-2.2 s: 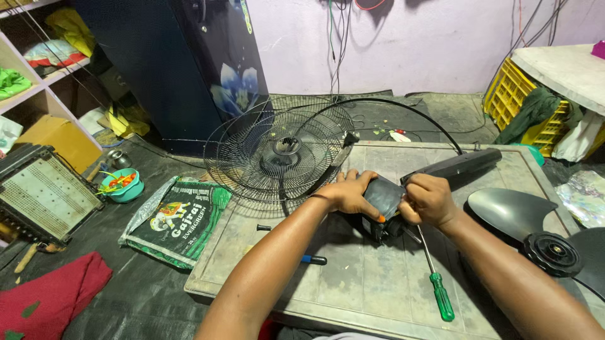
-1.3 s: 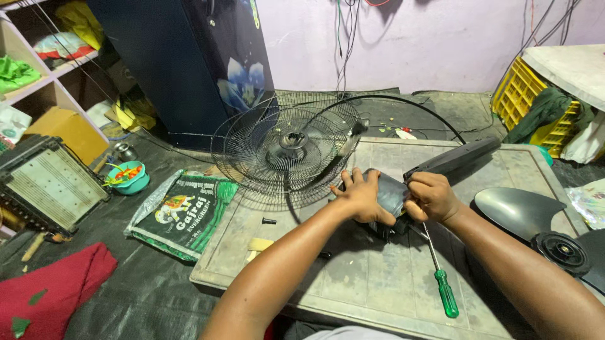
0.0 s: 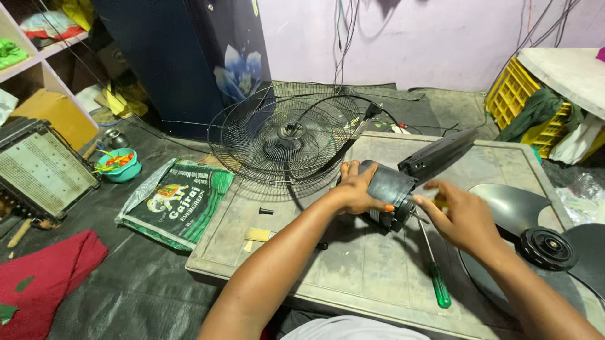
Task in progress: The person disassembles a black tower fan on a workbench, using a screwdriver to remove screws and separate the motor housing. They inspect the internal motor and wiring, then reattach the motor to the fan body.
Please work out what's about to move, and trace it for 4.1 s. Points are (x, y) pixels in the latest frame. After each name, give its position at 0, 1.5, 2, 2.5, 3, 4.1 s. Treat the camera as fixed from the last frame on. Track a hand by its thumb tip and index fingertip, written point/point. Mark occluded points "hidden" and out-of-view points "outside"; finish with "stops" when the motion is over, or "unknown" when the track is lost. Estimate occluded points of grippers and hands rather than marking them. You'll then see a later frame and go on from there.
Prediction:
black fan stand with buttons and motor: (438, 156) (442, 157) (442, 156) (446, 158) (462, 188) (459, 186)
black plastic motor housing: (383, 187) (385, 189) (387, 192) (373, 191) (362, 201) (359, 203)
black vented motor front plate: (403, 207) (405, 210) (405, 210) (403, 212) (386, 225) (383, 228)
small yellow screwdriver: (439, 204) (416, 218) (457, 204) (438, 196) (427, 217) (423, 224)
left hand: (391, 214)/(375, 163) (385, 214)/(378, 167) (385, 215)/(383, 170) (414, 213)/(407, 179) (388, 226)/(398, 195) (390, 212)/(395, 199)
right hand: (418, 202)/(429, 192) (413, 228)/(414, 221) (460, 212)/(461, 204) (435, 202)/(432, 203) (432, 225)/(429, 221) (420, 230)/(420, 218)

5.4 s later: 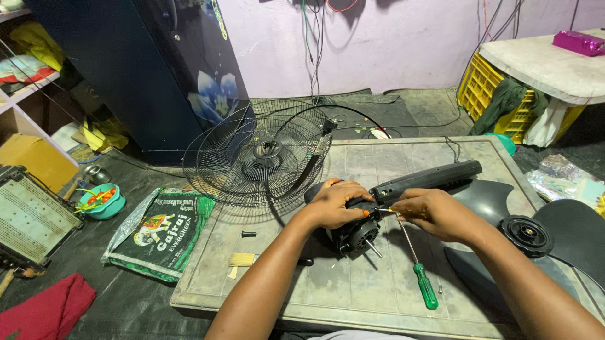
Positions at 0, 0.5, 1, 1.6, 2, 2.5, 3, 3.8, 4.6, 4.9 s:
black vented motor front plate: (360, 232) (360, 231) (360, 232) (361, 232) (360, 233) (358, 233) (357, 236) (357, 234) (366, 227) (362, 187)
small yellow screwdriver: (393, 211) (394, 210) (394, 210) (393, 210) (394, 210) (404, 211) hidden hidden (381, 237) (387, 181)
left hand: (365, 218)/(369, 203) (371, 206)/(372, 203) (370, 205)/(370, 202) (369, 206)/(369, 202) (378, 211)/(367, 205) (377, 198)/(368, 196) (361, 207)/(360, 195) (317, 255)/(359, 194) (327, 237)/(327, 181) (333, 213)/(334, 189)
right hand: (400, 220)/(390, 209) (402, 219)/(392, 207) (401, 220)/(392, 208) (405, 219)/(390, 207) (405, 218)/(391, 206) (411, 218)/(403, 206) (361, 249)/(362, 207) (371, 249)/(386, 208) (358, 248)/(376, 209) (360, 201)/(384, 196)

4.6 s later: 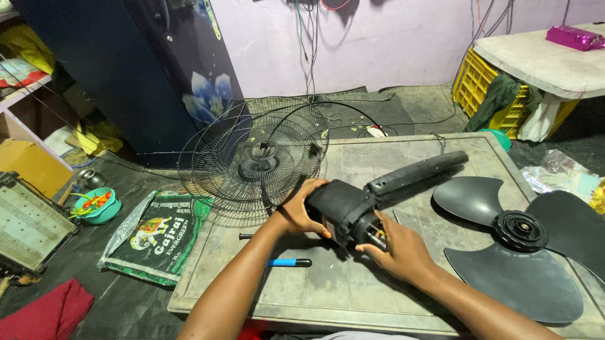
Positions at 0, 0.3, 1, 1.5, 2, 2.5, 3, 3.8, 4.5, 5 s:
black fan stand with buttons and motor: (417, 175) (433, 174) (428, 168) (450, 181) (444, 180) stops
black plastic motor housing: (334, 206) (341, 211) (348, 212) stops
black vented motor front plate: (365, 227) (360, 186) (348, 177) (358, 194) (357, 196) (353, 194) (351, 192) (356, 191) (351, 192) (350, 188)
small yellow screwdriver: (380, 236) (385, 180) (376, 195) (370, 206) (387, 203) (374, 209) (377, 209) (373, 206) (371, 208) (364, 207)
left hand: (327, 237)/(326, 181) (332, 213)/(332, 189) (353, 209)/(329, 174) (357, 233)/(335, 180) (358, 234)/(339, 182) (355, 233)/(336, 180) (353, 230)/(333, 175) (357, 230)/(335, 176) (353, 227)/(333, 175) (350, 219)/(329, 174)
right hand: (357, 248)/(375, 208) (359, 201)/(382, 195) (375, 177)/(370, 167) (382, 211)/(371, 202) (392, 220)/(370, 214) (382, 223)/(365, 211) (380, 222)/(359, 211) (392, 218)/(372, 208) (379, 219)/(359, 209) (374, 218)/(360, 206)

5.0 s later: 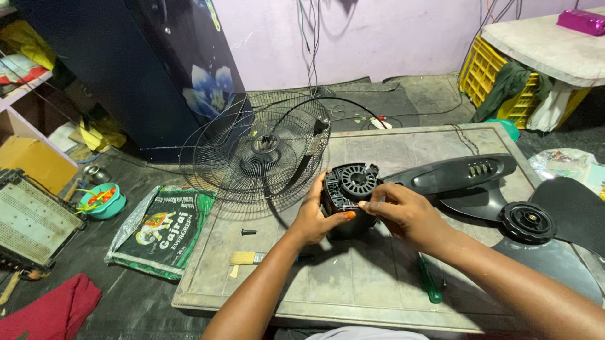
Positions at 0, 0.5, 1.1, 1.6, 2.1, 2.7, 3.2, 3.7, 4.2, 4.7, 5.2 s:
black fan stand with buttons and motor: (450, 175) (453, 179) (450, 179) (450, 175) (451, 177) (448, 175) (447, 177) (477, 191) (479, 191) (482, 191) (471, 188)
small yellow screwdriver: (367, 206) (364, 206) (363, 207) (365, 200) (369, 204) (415, 200) (424, 205) (408, 201) (402, 203) (399, 200) (413, 199)
left hand: (352, 217)/(331, 171) (345, 218)/(330, 166) (347, 219)/(335, 168) (344, 212)/(335, 173) (347, 221)/(333, 171) (350, 219)/(331, 163) (352, 219)/(327, 164) (343, 224)/(337, 165) (342, 225)/(338, 166) (356, 223)/(333, 164) (357, 220)/(334, 164)
right hand: (377, 216)/(363, 205) (373, 217)/(360, 205) (375, 215)/(362, 206) (377, 210)/(364, 199) (383, 214)/(372, 203) (425, 208)/(416, 193) (425, 213)/(419, 200) (426, 214)/(408, 197) (413, 211)/(399, 201) (411, 207)/(399, 193) (392, 210)/(386, 178)

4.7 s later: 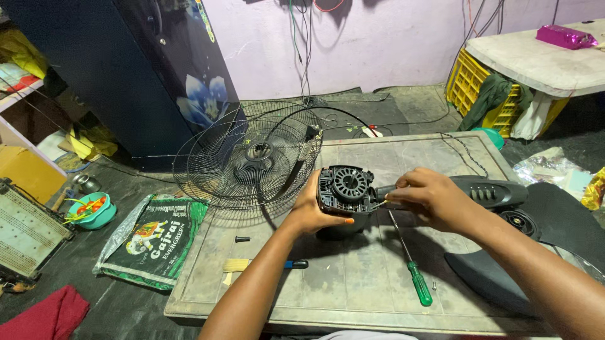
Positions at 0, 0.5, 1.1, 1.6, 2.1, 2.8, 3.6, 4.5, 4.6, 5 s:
black fan stand with buttons and motor: (467, 192) (457, 189) (451, 188) (449, 192) (457, 189) (467, 183) (464, 184) (473, 192) (474, 191) (459, 177)
black vented motor front plate: (345, 189) (340, 188) (340, 185) (342, 189) (367, 188) (376, 186) (388, 189) (386, 189) (390, 184) (382, 179)
small yellow screwdriver: (389, 201) (403, 201) (391, 212) (391, 216) (397, 210) (390, 195) (396, 197) (392, 199) (393, 198) (395, 189)
left hand: (348, 225)/(325, 168) (349, 222)/(326, 168) (347, 222)/(327, 172) (346, 215)/(309, 152) (361, 221)/(360, 155) (360, 221)/(360, 167) (374, 214)/(354, 155) (369, 222)/(360, 157) (367, 219)/(361, 153) (361, 213)/(360, 153)
right hand: (400, 208)/(388, 195) (383, 212)/(377, 181) (369, 217)/(368, 176) (366, 222)/(364, 181) (380, 223)/(380, 180) (393, 203)/(389, 194) (397, 200)/(392, 192) (398, 204)/(392, 195) (398, 203)/(393, 194) (391, 202)/(391, 180)

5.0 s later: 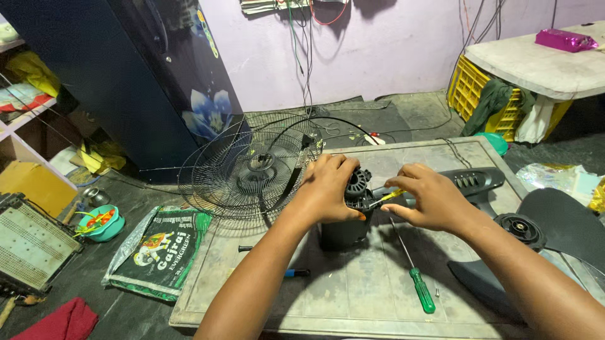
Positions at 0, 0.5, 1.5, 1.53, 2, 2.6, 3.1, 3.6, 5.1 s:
black fan stand with buttons and motor: (454, 183) (425, 194) (427, 168) stops
black plastic motor housing: (343, 228) (348, 208) (334, 194) (334, 194) (334, 194) (339, 205) (274, 247) (239, 254) (235, 257)
black vented motor front plate: (354, 188) (359, 186) (278, 247) (275, 247) (283, 250) stops
small yellow screwdriver: (391, 195) (425, 178) (385, 199) stops
left hand: (359, 220)/(357, 161) (384, 208)/(364, 151) (298, 265)/(272, 220) (294, 263)/(270, 222) (334, 245)/(308, 209) (360, 236)/(320, 195) (277, 292)/(245, 221) (220, 295)/(222, 229) (348, 218)/(338, 173)
right hand: (388, 209)/(388, 187) (423, 163)/(449, 174) (386, 198)/(378, 174) (385, 198)/(378, 174) (380, 196)/(379, 175) (376, 191)/(381, 175) (377, 192)/(383, 175) (379, 196)/(382, 176) (379, 199)/(381, 176)

